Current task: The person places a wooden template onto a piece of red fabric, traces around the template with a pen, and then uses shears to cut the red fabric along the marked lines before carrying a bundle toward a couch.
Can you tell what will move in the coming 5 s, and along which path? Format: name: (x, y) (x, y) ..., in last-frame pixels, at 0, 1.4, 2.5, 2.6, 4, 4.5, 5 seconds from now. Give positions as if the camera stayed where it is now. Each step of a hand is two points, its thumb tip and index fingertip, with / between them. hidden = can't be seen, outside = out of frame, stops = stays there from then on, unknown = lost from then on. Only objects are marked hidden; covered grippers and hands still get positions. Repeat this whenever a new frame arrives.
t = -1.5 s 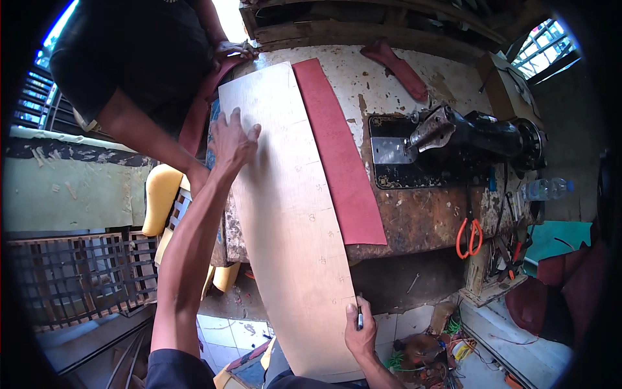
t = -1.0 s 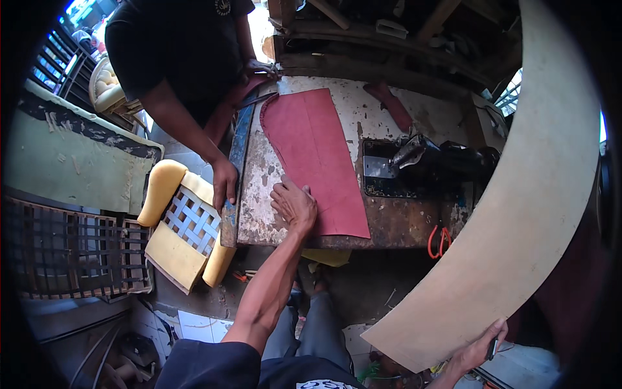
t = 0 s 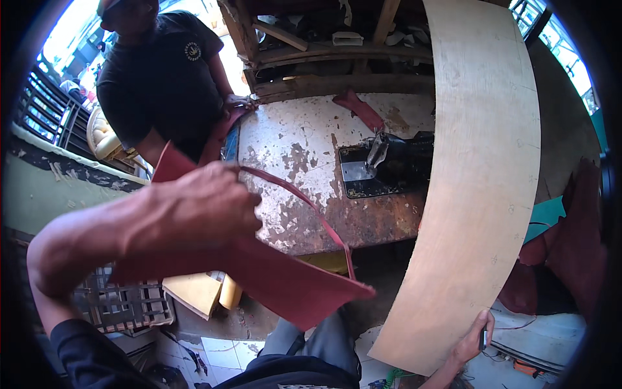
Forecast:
curved plywood template: (481, 185) (427, 197) (281, 238) (285, 282) (312, 302) (295, 252) (295, 256)
large red fabric panel: (248, 263) (303, 185) (285, 129) (285, 129) (285, 129) (330, 187) (331, 187)
black marker pen: (483, 339) (468, 326) (355, 274) (377, 260) (373, 210) (352, 252) (351, 258)
left hand: (237, 233)/(243, 232) (281, 210)/(276, 194) (192, 311)/(191, 315) (210, 333)/(209, 337) (292, 363)/(296, 371) (263, 286)/(264, 301) (263, 289)/(264, 302)
right hand: (485, 311)/(478, 309) (462, 299)/(455, 300) (344, 267)/(344, 259) (366, 246)/(366, 239) (359, 201)/(355, 194) (345, 256)/(343, 246) (349, 261)/(343, 252)

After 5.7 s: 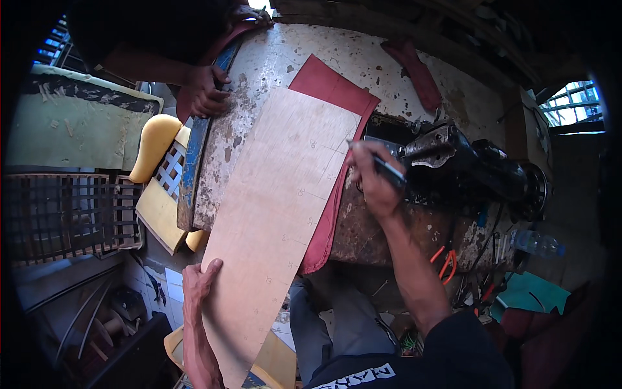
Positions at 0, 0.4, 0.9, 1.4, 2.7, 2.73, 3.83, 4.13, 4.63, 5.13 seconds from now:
curved plywood template: (272, 224) (270, 222) (271, 221) (271, 222) (255, 284) (255, 284) (245, 287) stops
large red fabric panel: (335, 185) (336, 192) (306, 149) stops
black marker pen: (381, 163) (373, 90) (363, 96) (363, 98) (344, 101) (343, 99) (343, 97) (344, 98) (345, 98) (338, 104)
left hand: (218, 259)/(213, 271) (217, 259)/(212, 272) (219, 260)/(215, 272) (221, 261)/(216, 273) (203, 330)/(205, 335) (203, 329)/(205, 334) (198, 332)/(201, 336) (196, 331)/(200, 334) stops
right hand: (357, 148)/(353, 145) (352, 76)/(350, 81) (334, 91)/(341, 98) (336, 88)/(341, 94) (321, 89)/(324, 74) stops

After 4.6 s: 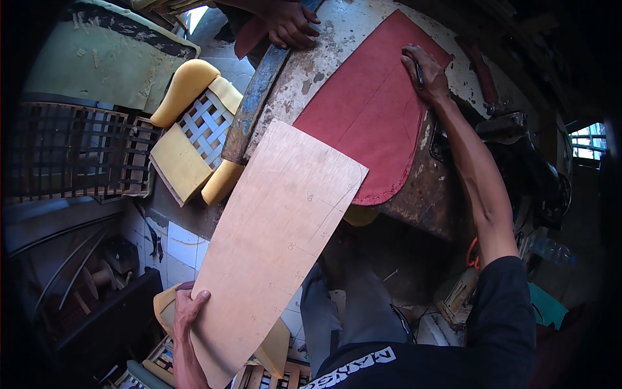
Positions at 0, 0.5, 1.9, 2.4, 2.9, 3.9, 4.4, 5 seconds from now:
curved plywood template: (271, 243) (271, 243) (279, 150) (332, 119) (334, 126) (351, 155) stops
large red fabric panel: (370, 111) (370, 111) (424, 109) (484, 175) stops
black marker pen: (419, 73) (418, 75) (409, 221) (298, 277) (320, 280) (346, 298) (352, 297) (352, 295)
left hand: (206, 289)/(207, 293) (206, 288)/(204, 292) (206, 218)/(211, 230) (324, 62)/(297, 83) (316, 82)/(283, 97) (331, 98)/(294, 110) (334, 101)/(296, 107) (334, 100)/(293, 99)
right hand: (403, 57)/(405, 46) (407, 56)/(410, 45) (398, 198)/(409, 184) (283, 259)/(300, 250) (319, 262)/(323, 261) (345, 276)/(351, 277) (350, 274)/(355, 276) (353, 273)/(354, 276)

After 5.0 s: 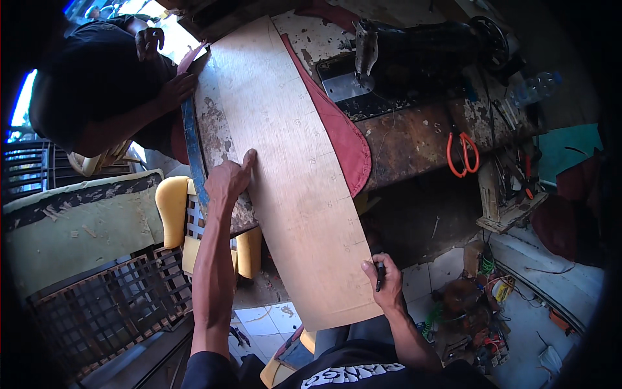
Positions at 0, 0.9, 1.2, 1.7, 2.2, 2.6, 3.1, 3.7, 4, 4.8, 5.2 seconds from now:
curved plywood template: (296, 173) (295, 165) (296, 160) (297, 163) (296, 160) (294, 166) (347, 156) (397, 131) (516, 116) outside (404, 3)
large red fabric panel: (336, 129) (336, 129) (336, 129) (336, 129) (336, 129) (336, 129) (336, 129) (265, 147) (231, 164) stops
black marker pen: (379, 276) (324, 82) (299, 37) (359, 163) (320, 65) (387, 248) (485, 262) (528, 252) (559, 237) (466, 130) (404, 91)
left hand: (253, 150)/(232, 170) (307, 156)/(296, 104) (300, 157)/(295, 106) (303, 161)/(298, 111) (303, 155)/(298, 103) (301, 159)/(292, 109) (279, 232)/(289, 237) (271, 208)/(274, 211) (296, 267)/(305, 258) unknown
right hand: (365, 259)/(371, 260) (307, 71)/(311, 71) (285, 32)/(286, 33) (341, 151)/(339, 145) (311, 69)/(322, 80) (373, 236)/(376, 223) (464, 252)/(460, 248) (506, 240)/(499, 239) (547, 215)/(537, 207) outside (394, 68)/(389, 65)

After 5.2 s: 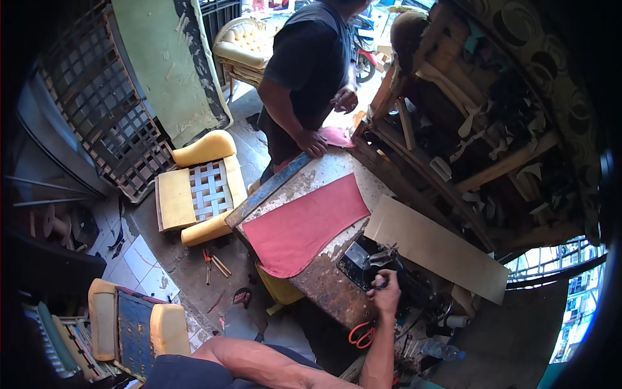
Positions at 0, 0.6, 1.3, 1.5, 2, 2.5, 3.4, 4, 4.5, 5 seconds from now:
large red fabric panel: (303, 226) (311, 212) (365, 181) (324, 212) (329, 239) (333, 246) (328, 248) (318, 254) stops
orange-handled shears: (364, 333) (370, 327) (316, 337) (318, 344) (296, 333) (259, 326) (265, 306) (261, 305) stops
left hand: outside (278, 250)/(283, 246) (387, 140)/(401, 143) (389, 129)/(397, 131) (271, 251)/(266, 248) (281, 279)/(278, 284) (279, 283)/(276, 286) (275, 281)/(269, 284) (272, 280)/(269, 283) (274, 276)/(271, 279)
right hand: (389, 273)/(390, 270) (359, 336)/(376, 330) (309, 333)/(314, 336) (310, 339)/(314, 342) (285, 332)/(290, 337) (253, 320)/(253, 327) (257, 303)/(258, 310) (251, 302)/(255, 307) stops

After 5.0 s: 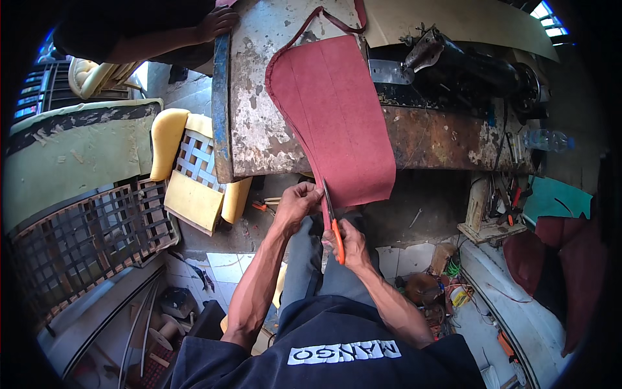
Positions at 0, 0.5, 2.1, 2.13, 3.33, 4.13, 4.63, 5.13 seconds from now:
orange-handled shears: (334, 226) (332, 223) (324, 192) (324, 192) (326, 176) (318, 152) (316, 137) (312, 125)
left hand: (319, 185)/(320, 190) (317, 174)/(316, 180) (316, 195)/(316, 199) (316, 195)/(315, 200) (323, 212)/(320, 218) (319, 211)/(316, 217) (317, 209)/(315, 217) (316, 207)/(314, 214)
right hand: (321, 230)/(331, 231) (321, 225)/(329, 227) (312, 196)/(325, 200) (312, 196)/(325, 201) (315, 173)/(324, 189) (307, 149)/(318, 168) (307, 129)/(314, 153) (304, 119)/(312, 141)

